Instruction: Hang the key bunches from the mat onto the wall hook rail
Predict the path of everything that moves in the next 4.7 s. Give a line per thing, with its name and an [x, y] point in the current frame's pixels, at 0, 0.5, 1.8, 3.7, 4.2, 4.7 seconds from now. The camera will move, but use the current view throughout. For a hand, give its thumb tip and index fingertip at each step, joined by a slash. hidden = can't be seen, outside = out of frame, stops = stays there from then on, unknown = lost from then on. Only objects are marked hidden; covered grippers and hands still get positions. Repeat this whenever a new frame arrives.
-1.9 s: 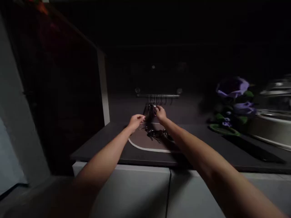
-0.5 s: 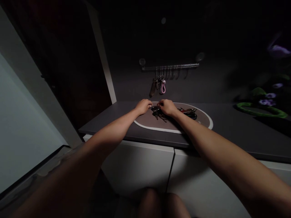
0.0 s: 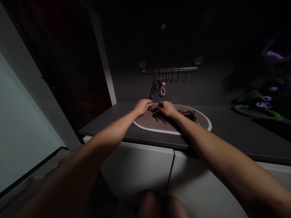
small metal key bunch: [153, 109] [154, 105] [157, 102] hidden [165, 86] [164, 85]
left hand: [151, 104]/[153, 105] [152, 101]/[154, 101] [157, 101]/[157, 101] [154, 101]/[156, 104] [153, 101]/[155, 104] [152, 100]/[154, 103]
right hand: [158, 107]/[156, 107] [156, 104]/[155, 103] [159, 97]/[159, 99] unknown

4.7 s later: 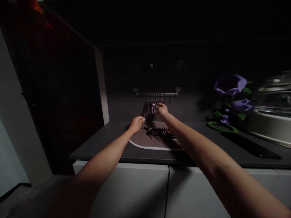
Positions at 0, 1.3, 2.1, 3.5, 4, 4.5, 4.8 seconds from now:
small dark key bunch: [148, 129] [148, 129] [147, 125] [151, 122] [158, 110] [158, 105] [157, 106]
left hand: [144, 119]/[146, 121] [144, 125]/[145, 126] [145, 119]/[145, 120] [149, 120]/[148, 119] [149, 122]/[150, 123] stops
right hand: [156, 106]/[156, 103] [150, 125]/[149, 125] [148, 121]/[147, 120] [152, 117]/[152, 118] [158, 106]/[158, 107] [159, 98]/[158, 99] [158, 99]/[157, 100]

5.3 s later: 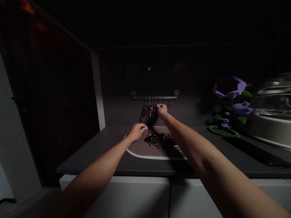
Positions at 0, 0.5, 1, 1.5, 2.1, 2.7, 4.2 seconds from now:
silver key bunch: hidden [151, 135] [151, 135] [151, 135] [148, 134] [144, 132] [151, 129]
left hand: [147, 128]/[148, 129] [146, 128]/[148, 129] [148, 129]/[150, 129] [148, 133]/[152, 133] [148, 132]/[149, 133] [145, 128]/[144, 129] [150, 121]/[149, 122]
right hand: [157, 104]/[155, 106] [156, 106]/[156, 107] [155, 114]/[155, 112] [157, 126]/[155, 123] [156, 127]/[154, 125] [155, 128]/[153, 126] [151, 124]/[150, 125]

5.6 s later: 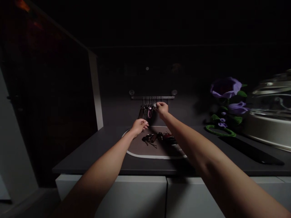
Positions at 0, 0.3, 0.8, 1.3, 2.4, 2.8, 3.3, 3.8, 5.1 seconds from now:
large key bunch with dark fob: [149, 139] [149, 139] [149, 139] [149, 139] [149, 139] [149, 137] [146, 133] [147, 128] [145, 125]
left hand: [147, 123]/[148, 124] [147, 123]/[148, 124] [147, 123]/[148, 124] [149, 124]/[149, 125] [147, 137]/[147, 134] [146, 134]/[146, 134] [146, 128]/[145, 128] [145, 122]/[144, 122] [144, 116]/[144, 118]

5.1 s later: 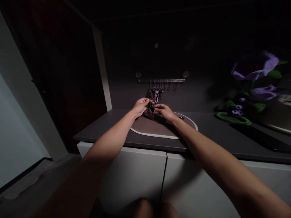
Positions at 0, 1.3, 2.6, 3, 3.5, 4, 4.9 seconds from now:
large key bunch with dark fob: [151, 108] [163, 103] hidden [164, 96] [167, 97] stops
left hand: [151, 99]/[150, 101] [156, 102]/[155, 103] [157, 104]/[156, 106] [157, 105]/[156, 107] [162, 113]/[163, 113] [166, 117]/[166, 118] [161, 107]/[162, 108]
right hand: [155, 109]/[154, 107] [165, 92]/[165, 94] unknown

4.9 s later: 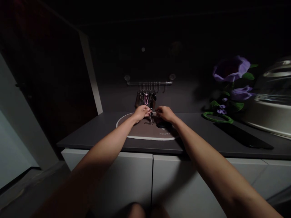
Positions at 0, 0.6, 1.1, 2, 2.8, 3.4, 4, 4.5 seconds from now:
key bunch with long keys: [152, 117] [152, 115] [152, 112] [160, 101] [157, 98] stops
left hand: [150, 109]/[150, 110] [151, 105]/[150, 107] [152, 105]/[150, 106] [149, 106]/[151, 108] [150, 107]/[151, 109] [150, 107]/[152, 110] [150, 108]/[152, 110] [157, 112]/[159, 112]
right hand: [157, 114]/[155, 112] [154, 108]/[153, 109] [154, 108]/[153, 109] [161, 92]/[162, 93] [159, 89]/[159, 90] [158, 92]/[158, 92] [161, 95]/[161, 94] [167, 100]/[166, 100]

